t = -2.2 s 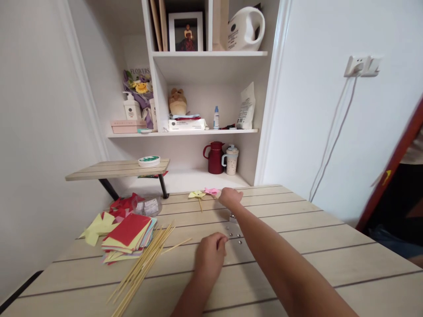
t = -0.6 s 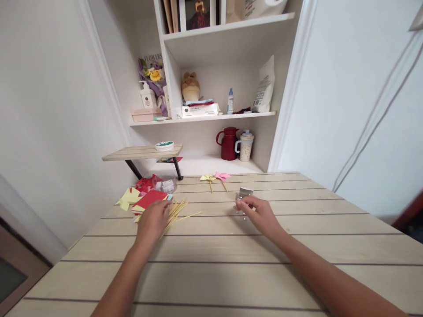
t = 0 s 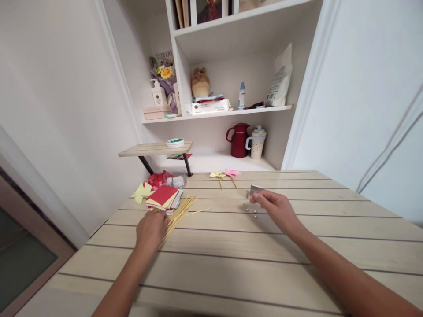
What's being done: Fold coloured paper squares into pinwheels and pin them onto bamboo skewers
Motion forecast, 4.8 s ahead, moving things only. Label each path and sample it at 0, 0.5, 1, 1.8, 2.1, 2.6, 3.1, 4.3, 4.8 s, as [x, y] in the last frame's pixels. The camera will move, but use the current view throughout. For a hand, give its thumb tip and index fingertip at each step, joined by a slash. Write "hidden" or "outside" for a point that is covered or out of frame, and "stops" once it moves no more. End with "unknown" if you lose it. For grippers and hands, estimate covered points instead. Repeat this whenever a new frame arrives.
bamboo skewer: hidden [177, 217] [191, 201] [248, 211] [246, 211] [246, 220] [223, 214] [219, 220] [205, 234]
left hand: [165, 218]/[165, 223] [163, 220]/[163, 225] [183, 212]/[181, 217] [246, 209]/[247, 216] [248, 217]/[245, 219] [250, 214]/[256, 224] [230, 205]/[232, 211] [217, 229]/[215, 225] [156, 192]/[161, 187]
right hand: [254, 195]/[252, 204] [252, 198]/[251, 208] [246, 201]/[239, 203] [247, 199]/[242, 211] [248, 196]/[245, 199] [247, 199]/[246, 206] [247, 195]/[242, 193] [268, 192]/[265, 196] [268, 191]/[265, 195]

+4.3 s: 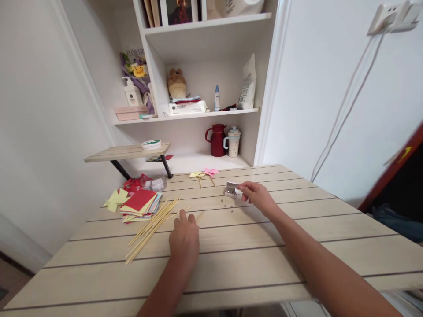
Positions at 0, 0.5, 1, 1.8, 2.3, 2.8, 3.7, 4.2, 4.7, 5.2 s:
red paper square: [139, 200] [139, 200] [139, 200] [139, 200] [146, 198] [145, 197] [160, 184] [226, 192] [222, 197] [224, 196]
bamboo skewer: [196, 220] [179, 241] stops
left hand: [196, 228]/[194, 225] [131, 199]/[137, 193] [140, 208]/[141, 205] [144, 193]/[142, 193] [144, 204]/[147, 197] [145, 203]/[143, 198] [154, 187]/[158, 189] [214, 189]/[221, 189] [210, 192]/[217, 190] [216, 197]/[218, 199]
right hand: [240, 188]/[238, 193] [240, 187]/[238, 191] [239, 188]/[237, 193] [225, 202]/[225, 209] [225, 201]/[225, 208] [225, 202]/[225, 209] [221, 199]/[215, 196] [229, 188]/[224, 189] [227, 191]/[225, 193] [229, 190]/[227, 192]

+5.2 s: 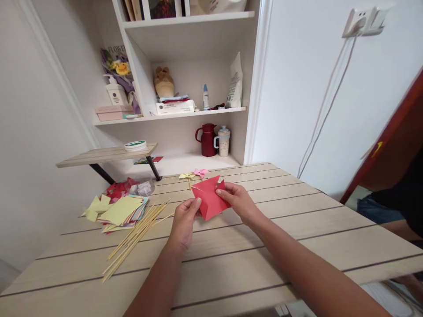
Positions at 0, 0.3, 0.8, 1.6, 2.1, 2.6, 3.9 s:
red paper square: [210, 198] [210, 198] [210, 197] [211, 197] [199, 198] [192, 194] [197, 191]
left hand: [202, 199]/[205, 201] [200, 198]/[204, 201] [201, 199]/[205, 203] [200, 198]/[204, 198] [196, 195]/[200, 192] [187, 194]/[191, 193] [202, 200]/[201, 196]
right hand: [216, 191]/[214, 193] [216, 191]/[213, 192] [218, 187]/[215, 192] [219, 186]/[216, 185] [214, 191]/[214, 178] [204, 216]/[193, 204] [207, 200]/[209, 207]

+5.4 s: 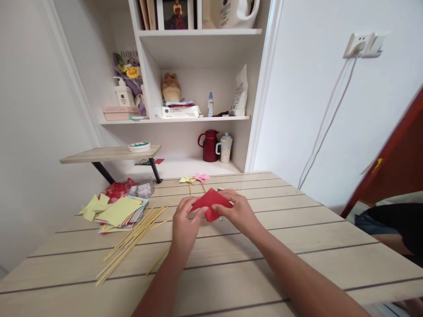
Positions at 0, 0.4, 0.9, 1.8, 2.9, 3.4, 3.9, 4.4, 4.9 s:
red paper square: [211, 204] [214, 199] [202, 204] [194, 204] [198, 202] stops
left hand: [204, 206]/[201, 199] [208, 205]/[207, 201] [201, 204]/[199, 205] [193, 204]/[193, 204] [198, 204]/[197, 208] [200, 204]/[199, 205] [200, 205]/[199, 207] stops
right hand: [212, 206]/[211, 203] [215, 200]/[213, 201] [211, 201]/[206, 197] [208, 211]/[200, 207] [205, 211]/[204, 215] [206, 209]/[209, 216] [207, 209]/[211, 217] stops

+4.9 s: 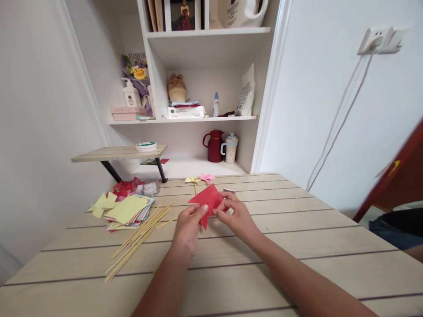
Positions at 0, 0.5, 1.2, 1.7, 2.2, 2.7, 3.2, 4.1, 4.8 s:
red paper square: [208, 202] [207, 202] [214, 211] [222, 199] [217, 204] [215, 207] [201, 202] [201, 205] [205, 204]
left hand: [211, 206]/[206, 207] [210, 206]/[207, 208] [211, 211]/[214, 212] [196, 196]/[198, 190] [215, 206]/[213, 205] [214, 207]/[212, 208] [199, 201]/[196, 204] [201, 203]/[200, 205] [207, 205]/[205, 208]
right hand: [215, 211]/[220, 218] [214, 211]/[219, 218] [217, 210]/[215, 210] [222, 198]/[220, 199] [217, 204]/[215, 203] [216, 207]/[214, 206] [219, 205]/[221, 186] [212, 214]/[208, 205] [212, 212]/[211, 217]

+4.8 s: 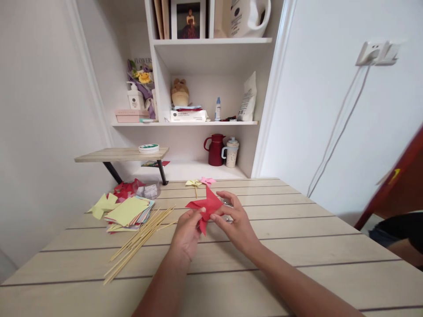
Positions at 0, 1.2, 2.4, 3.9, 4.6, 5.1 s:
red paper square: [207, 207] [205, 207] [211, 212] [214, 220] [214, 219] [212, 217]
left hand: [209, 209]/[207, 211] [204, 206]/[204, 204] [211, 211]/[211, 211] [217, 215]/[218, 217] [214, 213]/[215, 214] [215, 214]/[215, 217]
right hand: [213, 215]/[212, 221] [226, 210]/[216, 206] [219, 221]/[215, 216] [224, 221]/[221, 221] [224, 212]/[218, 212] [221, 224]/[221, 224]

